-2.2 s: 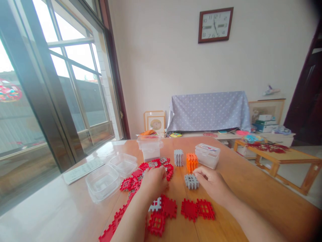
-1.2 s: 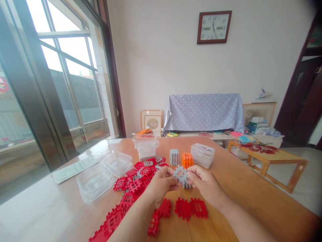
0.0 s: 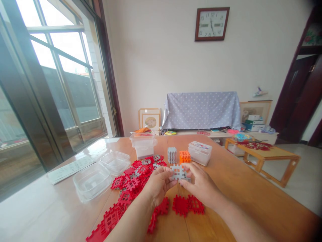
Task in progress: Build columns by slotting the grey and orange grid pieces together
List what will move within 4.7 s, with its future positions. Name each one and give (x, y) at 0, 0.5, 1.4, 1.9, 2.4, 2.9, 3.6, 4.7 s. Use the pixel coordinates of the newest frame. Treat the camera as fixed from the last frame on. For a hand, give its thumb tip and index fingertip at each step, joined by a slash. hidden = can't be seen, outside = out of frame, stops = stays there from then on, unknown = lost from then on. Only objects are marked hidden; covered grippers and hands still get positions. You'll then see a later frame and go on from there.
grey grid piece: (146, 202) (146, 202) (146, 202) (146, 202) (146, 202) (146, 202) (146, 202) (153, 180)
left hand: (174, 172)/(169, 172) (175, 172)/(169, 173) (178, 175)/(177, 173) (179, 175)/(178, 173) (179, 173)/(179, 174) (177, 171)/(180, 175) (133, 155)/(138, 156) (143, 159)/(146, 160)
right hand: (183, 181)/(182, 167) (184, 180)/(183, 169) (187, 180)/(187, 173) (187, 181)/(187, 175) unknown

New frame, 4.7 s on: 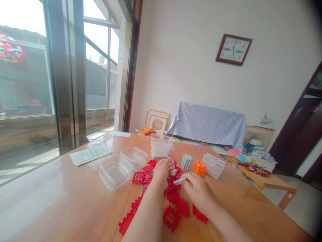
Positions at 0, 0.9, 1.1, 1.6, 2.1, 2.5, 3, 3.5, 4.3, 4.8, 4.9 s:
grey grid piece: (180, 181) (188, 172) (189, 172) (207, 174) (201, 181) (200, 182) (201, 181) (201, 181) (201, 181) hidden hidden
grey grid piece: (174, 172) (174, 172) (174, 172) (174, 172) (174, 172) (174, 172) (174, 172) (174, 172) (173, 178) (180, 170) (180, 170)
left hand: (171, 159)/(172, 161) (187, 169)/(181, 169) (188, 170)/(182, 169) (189, 169)/(185, 171) (186, 167)/(183, 170) (185, 167)/(181, 169) (176, 162)/(174, 163) (160, 157)/(158, 158) (163, 158)/(162, 159) (177, 162)/(176, 164) (178, 163)/(178, 165)
right hand: (186, 181)/(180, 180) (192, 180)/(195, 174) (189, 181)/(195, 175) (205, 179)/(212, 178) (202, 185)/(208, 186) (201, 186)/(207, 188) (203, 181)/(206, 183) (182, 185)/(178, 180) (177, 182)/(174, 172) (184, 177)/(182, 164) (184, 176)/(183, 163)

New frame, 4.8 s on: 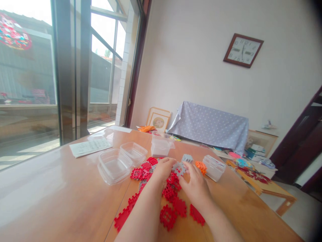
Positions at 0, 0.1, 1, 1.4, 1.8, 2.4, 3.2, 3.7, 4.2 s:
grey grid piece: (179, 169) (180, 169) (185, 167) (188, 168) (189, 169) (195, 170) (201, 181) stops
left hand: (177, 161)/(176, 163) (178, 162)/(178, 164) (182, 166)/(178, 166) (184, 169)/(181, 165) (185, 169)/(182, 166) (187, 171)/(183, 167) (182, 168)/(180, 167) (180, 166)/(177, 166) (161, 157)/(159, 157)
right hand: (183, 176)/(182, 163) (184, 176)/(183, 163) (187, 176)/(190, 170) (187, 177)/(193, 171) (189, 178)/(195, 171) (195, 178)/(200, 176) (202, 184)/(207, 188) (203, 181)/(207, 184) (183, 185)/(179, 179)

